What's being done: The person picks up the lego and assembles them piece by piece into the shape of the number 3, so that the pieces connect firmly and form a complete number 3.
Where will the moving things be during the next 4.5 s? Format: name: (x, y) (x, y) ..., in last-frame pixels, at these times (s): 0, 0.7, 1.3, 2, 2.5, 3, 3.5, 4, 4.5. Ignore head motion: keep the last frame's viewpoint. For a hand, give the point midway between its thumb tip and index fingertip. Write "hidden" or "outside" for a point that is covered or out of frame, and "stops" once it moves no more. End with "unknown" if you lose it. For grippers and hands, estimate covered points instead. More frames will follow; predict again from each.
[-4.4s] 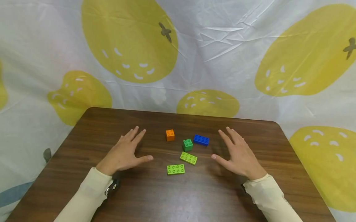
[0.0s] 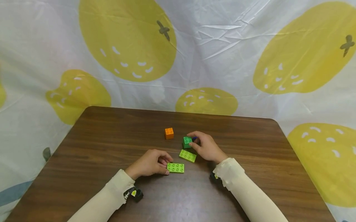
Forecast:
green square lego brick: (187, 142) (188, 143) (187, 149) (186, 154) (185, 159) (184, 162) (182, 164) stops
right hand: (190, 138) (189, 140) (189, 146) (188, 151) (187, 156) (186, 159) (184, 161) stops

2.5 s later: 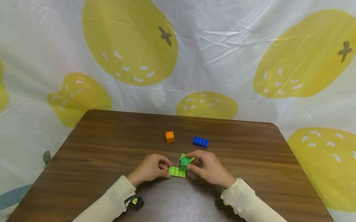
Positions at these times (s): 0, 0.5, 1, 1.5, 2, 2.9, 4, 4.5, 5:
right hand: (187, 159) (186, 162) (184, 164) (184, 163) (184, 165) (184, 166) (185, 164) (190, 155) (195, 150)

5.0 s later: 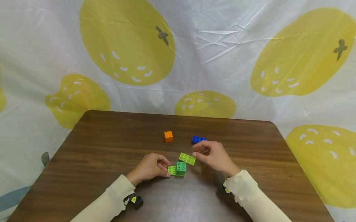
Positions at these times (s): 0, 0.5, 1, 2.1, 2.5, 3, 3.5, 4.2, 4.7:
right hand: (194, 149) (197, 145) (199, 142) (200, 138) (200, 138) (202, 139) stops

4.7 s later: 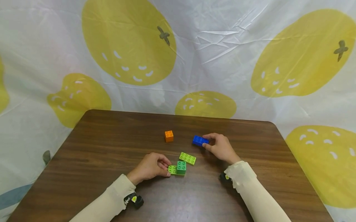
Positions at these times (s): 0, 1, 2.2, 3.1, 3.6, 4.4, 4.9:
blue rectangular lego brick: (201, 141) (197, 141) (190, 143) (184, 148) (182, 151) (178, 155) (178, 156)
right hand: (203, 139) (200, 140) (194, 143) (188, 147) (186, 150) (182, 153) (181, 154)

